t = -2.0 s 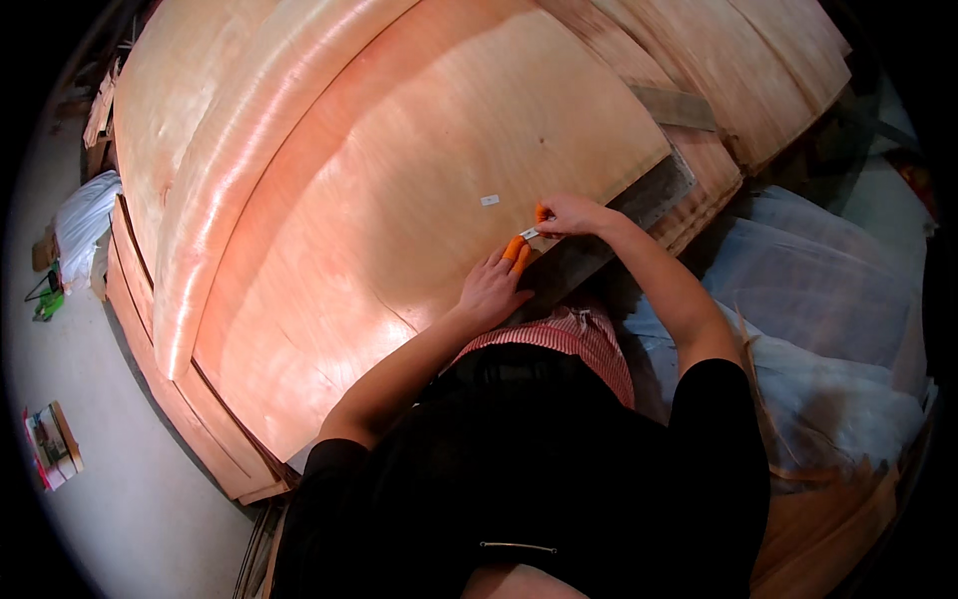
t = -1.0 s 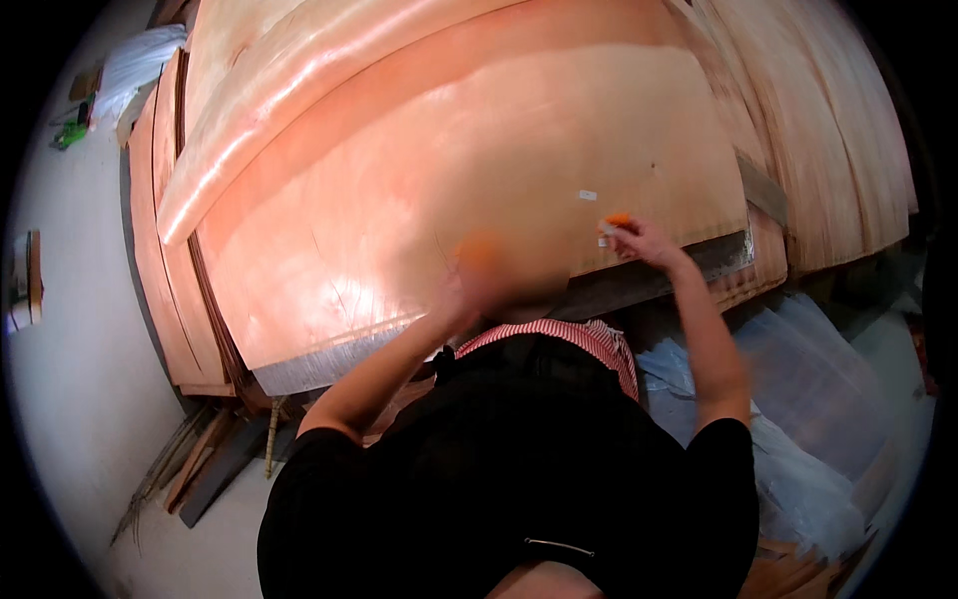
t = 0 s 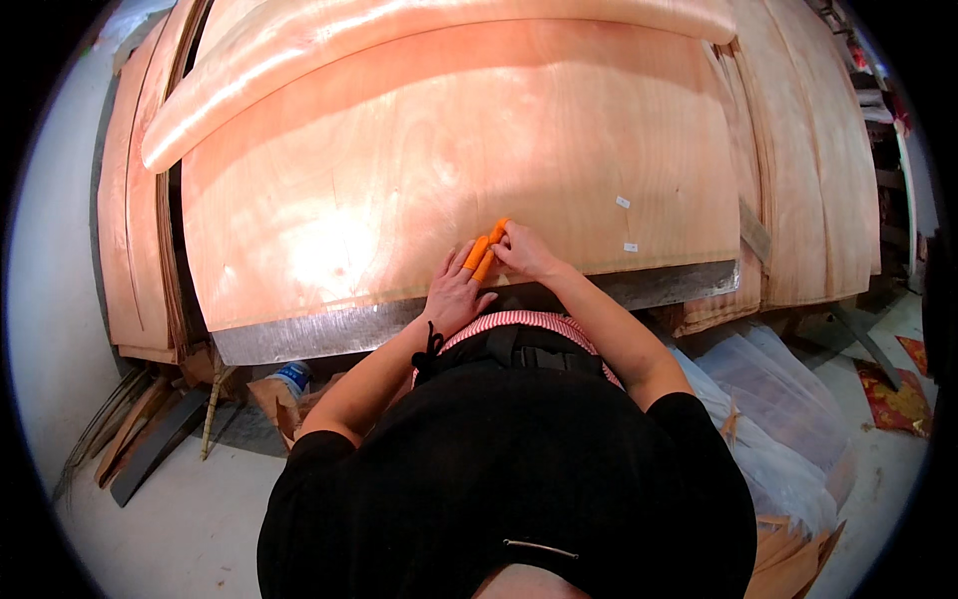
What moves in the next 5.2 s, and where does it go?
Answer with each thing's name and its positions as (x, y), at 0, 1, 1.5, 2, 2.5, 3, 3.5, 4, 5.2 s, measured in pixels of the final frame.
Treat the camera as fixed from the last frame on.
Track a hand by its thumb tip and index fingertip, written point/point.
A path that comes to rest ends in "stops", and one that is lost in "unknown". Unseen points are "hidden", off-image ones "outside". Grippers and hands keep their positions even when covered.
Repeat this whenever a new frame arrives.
left hand: (494, 295)/(488, 252) (489, 299)/(489, 258) (476, 317)/(485, 301) (407, 312)/(404, 286) (357, 315)/(349, 280) (330, 292)/(333, 285) (342, 281)/(347, 269) (305, 285)/(282, 256) (224, 239)/(208, 214)
right hand: (491, 247)/(500, 239) (514, 239)/(527, 232) (528, 265)/(518, 243) (526, 244)/(523, 233) (464, 279)/(457, 254) (435, 269)/(429, 251) (349, 152)/(350, 143) unknown

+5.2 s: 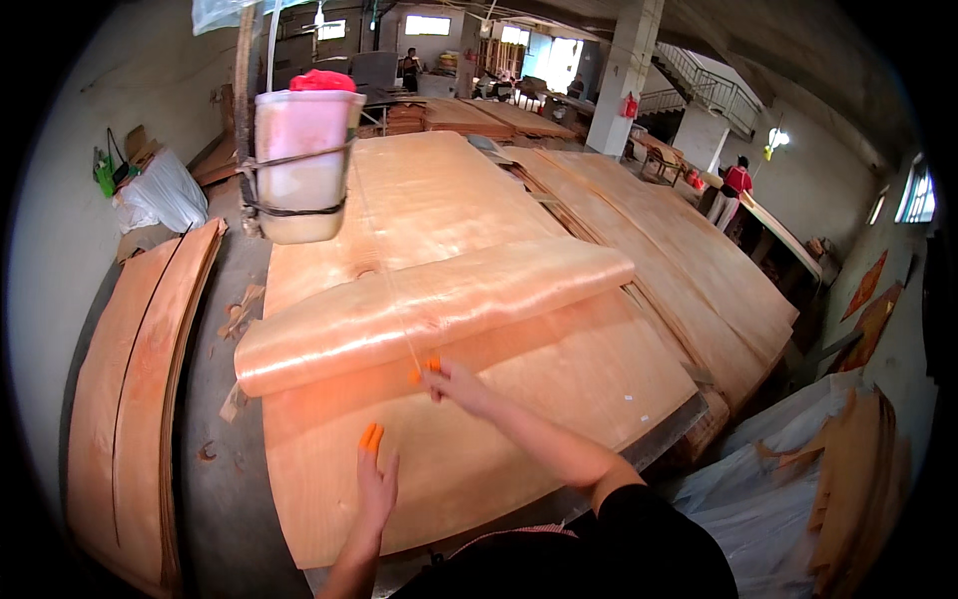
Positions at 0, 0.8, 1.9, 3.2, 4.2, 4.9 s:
long white paper tape: (401, 317) (376, 287) (348, 253) stops
short white tape strip: hidden hidden (592, 452) hidden (601, 408) (608, 450)
left hand: (395, 455)/(379, 431) (459, 396)/(470, 385) (444, 502)/(421, 481) (494, 487)/(473, 458) stops
right hand: (421, 371)/(416, 382) (465, 424)/(454, 416) (588, 443)/(581, 447) (472, 459)/(483, 462) (603, 405)/(597, 410) (608, 441)/(602, 442)

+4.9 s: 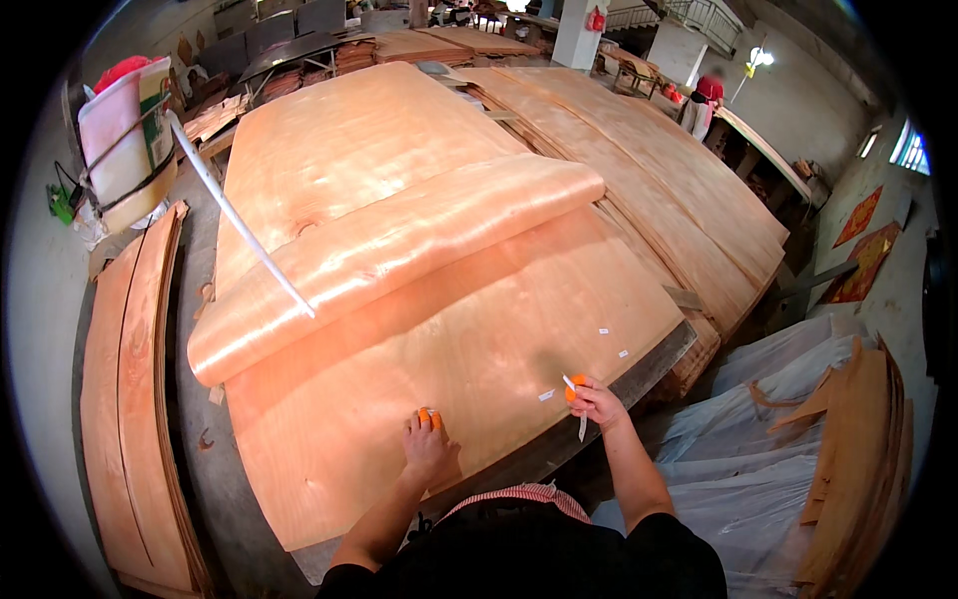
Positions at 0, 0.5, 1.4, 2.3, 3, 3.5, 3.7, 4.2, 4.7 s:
short white tape strip: (576, 398) (558, 403) (482, 445) (498, 411) (442, 457) (312, 521) (305, 523) (315, 511) (363, 487)
left hand: (456, 444)/(435, 414) (456, 445)/(435, 415) (465, 499)/(442, 474) (493, 486)/(473, 461) (346, 528)/(317, 519) (341, 548)/(315, 537) (323, 548)/(297, 535) (341, 549)/(306, 528) (246, 471)/(234, 457)
right hand: (576, 388)/(569, 390) (555, 395)/(547, 401) (491, 443)/(492, 449) (504, 405)/(510, 402) (442, 456)/(446, 464) (318, 521)/(325, 523) (315, 517)/(321, 520) (321, 497)/(327, 494) (369, 493)/(374, 499)

